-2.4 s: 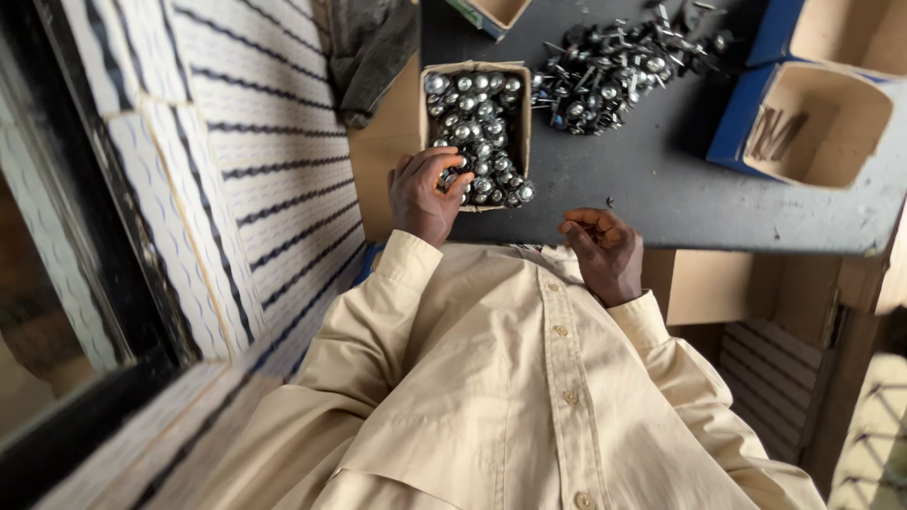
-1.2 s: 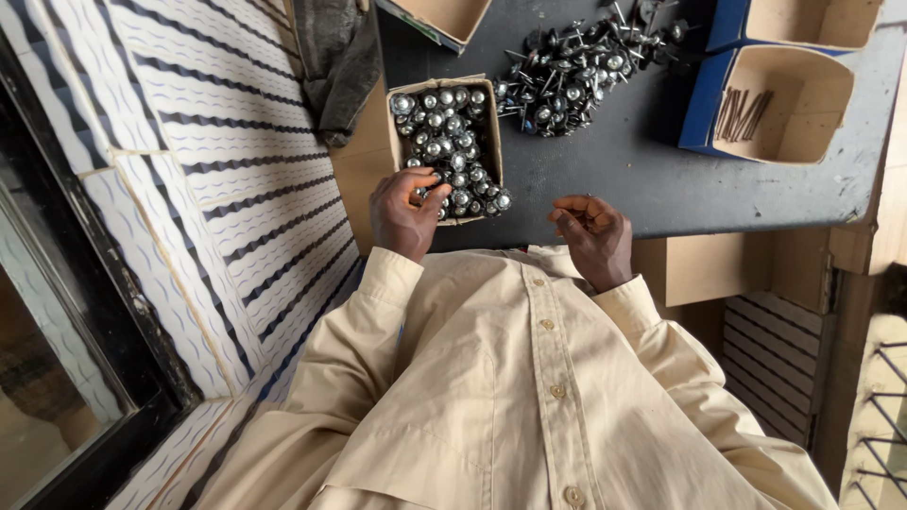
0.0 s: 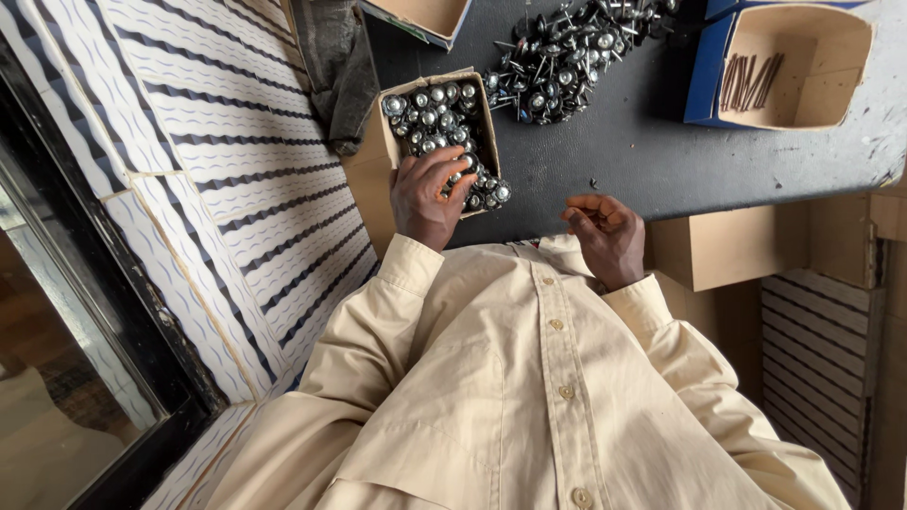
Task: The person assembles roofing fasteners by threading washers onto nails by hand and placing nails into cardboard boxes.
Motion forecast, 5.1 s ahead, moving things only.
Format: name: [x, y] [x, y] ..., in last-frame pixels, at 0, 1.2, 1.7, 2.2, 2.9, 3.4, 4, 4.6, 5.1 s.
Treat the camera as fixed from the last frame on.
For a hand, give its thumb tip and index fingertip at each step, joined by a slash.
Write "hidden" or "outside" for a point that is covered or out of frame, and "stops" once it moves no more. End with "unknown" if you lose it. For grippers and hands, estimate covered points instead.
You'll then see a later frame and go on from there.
rusty roofing nail: hidden hidden hidden hidden [628, 136] [629, 129] [623, 129] outside outside
left hand: [475, 180]/[466, 166] [502, 203]/[499, 192] [512, 222]/[507, 211] [523, 219]/[520, 210] [545, 196]/[544, 186] [543, 170]/[542, 162] [614, 127]/[622, 92] outside outside
right hand: [574, 210]/[571, 199] [594, 127]/[602, 112] [594, 110]/[597, 102] [611, 148]/[607, 157] [643, 149]/[633, 164] [640, 144]/[629, 153] [627, 153]/[624, 159] outside outside

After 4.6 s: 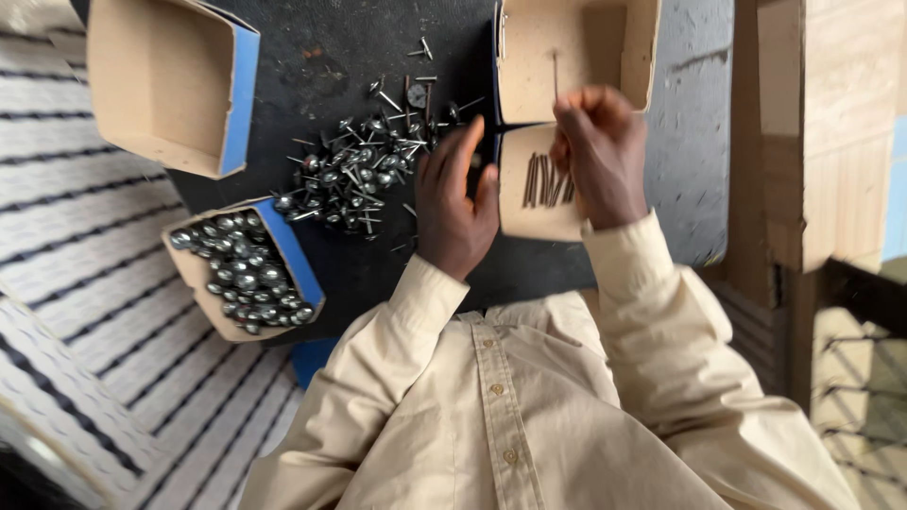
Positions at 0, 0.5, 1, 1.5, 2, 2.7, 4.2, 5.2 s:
rusty roofing nail: [556, 74] [519, 49] [525, 32] [500, 60] stops
rusty roofing nail: [418, 301] [418, 301] [418, 301] [418, 301] [418, 291] [413, 306] [515, 40] [494, 67]
left hand: [495, 168]/[482, 124] [510, 131]/[503, 84] [520, 185]/[505, 126] [351, 291]/[344, 271] [347, 339]/[350, 324] [377, 339]/[379, 319] [508, 126]/[480, 81] [379, 260]/[377, 250]
right hand: [562, 105]/[566, 114] [528, 67]/[534, 72] [531, 54]/[538, 53] [493, 214]/[498, 214] [420, 288]/[441, 278] [429, 295]/[441, 296] [522, 39]/[526, 44] [469, 278]/[467, 264]

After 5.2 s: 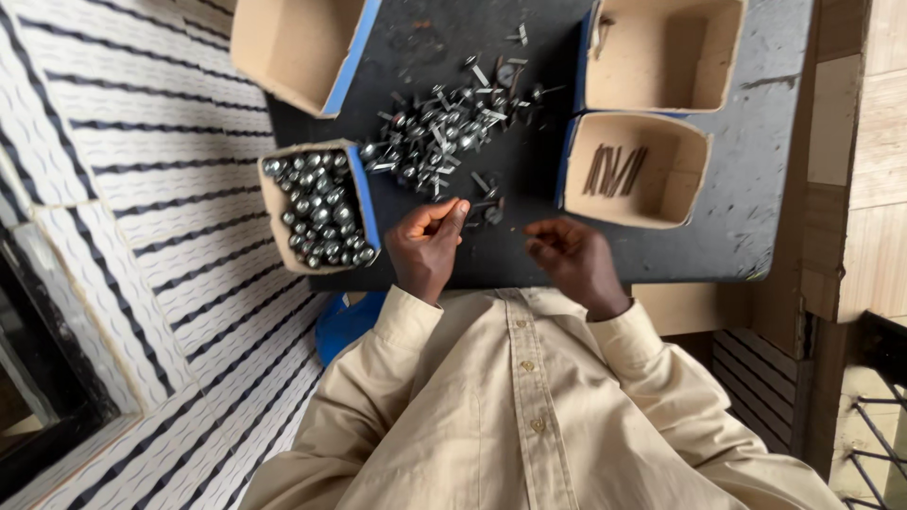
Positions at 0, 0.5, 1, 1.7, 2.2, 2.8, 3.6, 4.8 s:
silver roofing nail with washer: [493, 215] [487, 223] [427, 283] [283, 285] [257, 252] hidden hidden hidden
black rubber washer: [485, 222] [485, 222] [485, 222] [485, 222] [485, 222] [485, 222] [476, 236] [314, 254]
left hand: [459, 205]/[456, 198] [425, 265]/[423, 278] [428, 307]/[417, 266] [289, 298]/[267, 286] [274, 250]/[255, 245] [286, 250]/[275, 231] [373, 291]/[370, 279] [298, 275]/[269, 264]
right hand: [530, 244]/[528, 232] [495, 222]/[503, 216] [455, 273]/[449, 273] [401, 279]/[402, 279] [414, 288]/[414, 285] [422, 282]/[421, 280] [456, 243]/[463, 242] [437, 271]/[434, 270]

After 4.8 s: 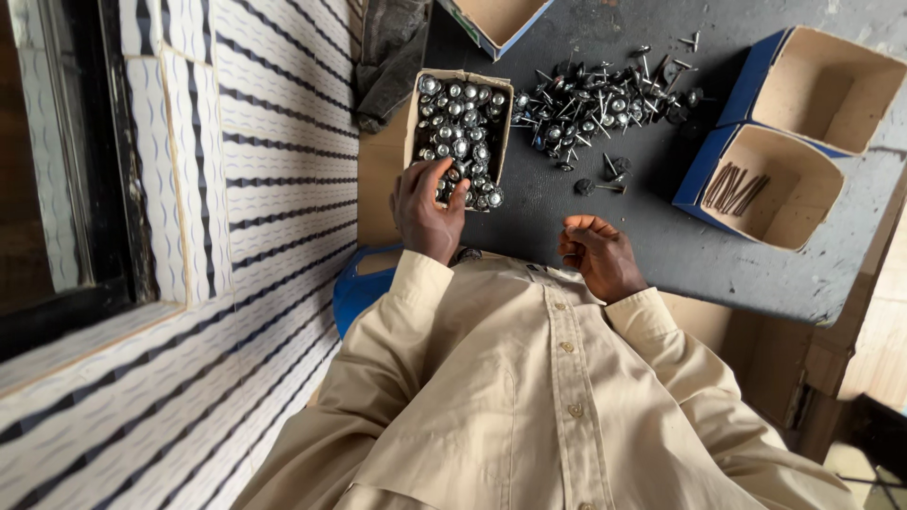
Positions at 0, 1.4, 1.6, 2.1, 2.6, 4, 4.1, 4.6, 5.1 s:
black rubber washer: [582, 187] [582, 187] [582, 187] [559, 210] [514, 235] [432, 188] [436, 190] hidden hidden
silver roofing nail: hidden [482, 208] [512, 238] [521, 233] [529, 229] [435, 184] [439, 185] hidden hidden
left hand: [467, 182]/[449, 161] [496, 200]/[498, 185] [530, 227]/[533, 212] [533, 242]/[529, 219] [530, 249]/[516, 220] [447, 180]/[436, 182] [452, 184]/[440, 183] [462, 179]/[460, 175] [560, 218]/[560, 212]
right hand: [574, 227]/[571, 226] [575, 235]/[577, 224] [579, 218]/[592, 194] [569, 209]/[563, 205] [549, 233]/[545, 229] [540, 248]/[538, 242] [542, 248]/[539, 242] [594, 229]/[591, 221] [615, 208]/[633, 191]

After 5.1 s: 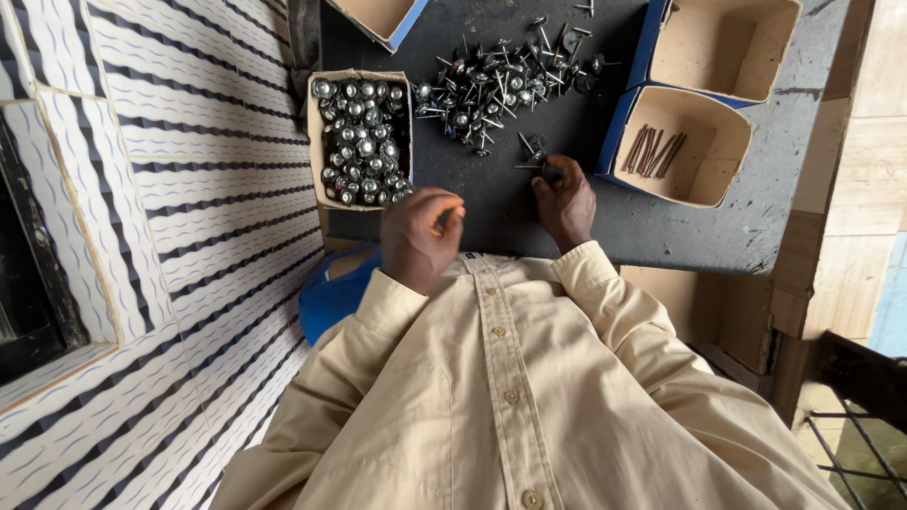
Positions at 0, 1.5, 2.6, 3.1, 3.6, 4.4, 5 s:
rusty roofing nail: [536, 167] [659, 140] [671, 10] [668, 22] stops
silver roofing nail with washer: hidden hidden hidden hidden [482, 181] [473, 209] [422, 200]
left hand: [458, 208]/[456, 201] [675, 136]/[668, 137] [704, 36]/outside [670, 100]/[666, 94] [487, 138]/[488, 153] [468, 224]/[464, 197] [423, 216]/[417, 192]
right hand: [537, 183]/[553, 163] [660, 152]/[653, 150] [698, 10]/[695, 11] [670, 127]/[668, 126] [558, 163]/[580, 140] [500, 214]/[497, 213] [488, 206]/[487, 205]

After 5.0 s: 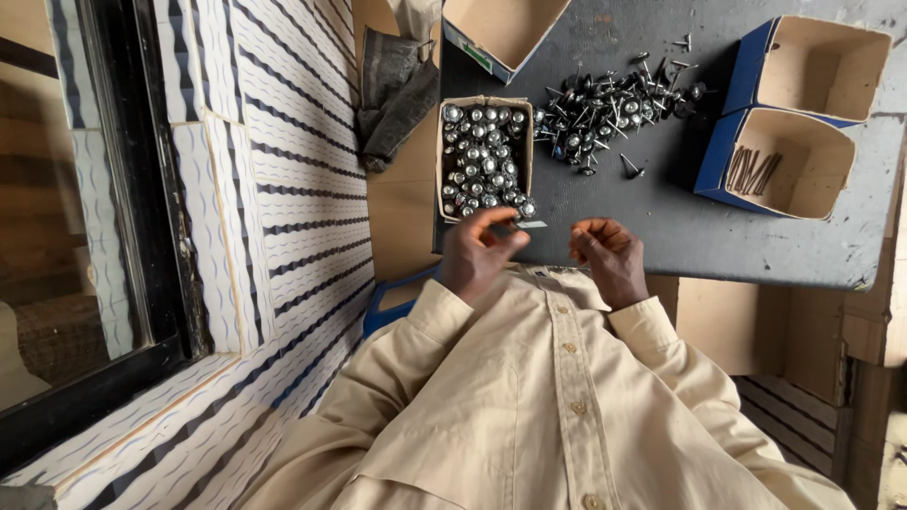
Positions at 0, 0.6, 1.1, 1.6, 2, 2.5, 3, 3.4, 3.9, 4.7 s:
silver roofing nail with washer: [523, 225] [505, 183] [510, 184] hidden hidden hidden hidden hidden hidden hidden
silver roofing nail with washer: [632, 167] [632, 167] [632, 167] [632, 167] [632, 167] [576, 233] [585, 243] [557, 216] [517, 173] [543, 163]
left hand: [526, 241]/[516, 218] [516, 192]/[508, 173] [521, 189]/[510, 178] [554, 208]/[551, 202] [592, 232]/[586, 228] [583, 252]/[585, 219] [595, 258]/[596, 236] [566, 224]/[554, 203] [517, 172]/[515, 148] [533, 190]/[538, 176]
right hand: [579, 232]/[576, 231] [591, 235]/[585, 232] [605, 249]/[602, 244] [615, 243]/[608, 228] [634, 204]/[639, 168] [591, 239]/[590, 225] [603, 243]/[597, 235] [608, 232]/[602, 222] [591, 236]/[586, 227] [596, 233]/[593, 226]

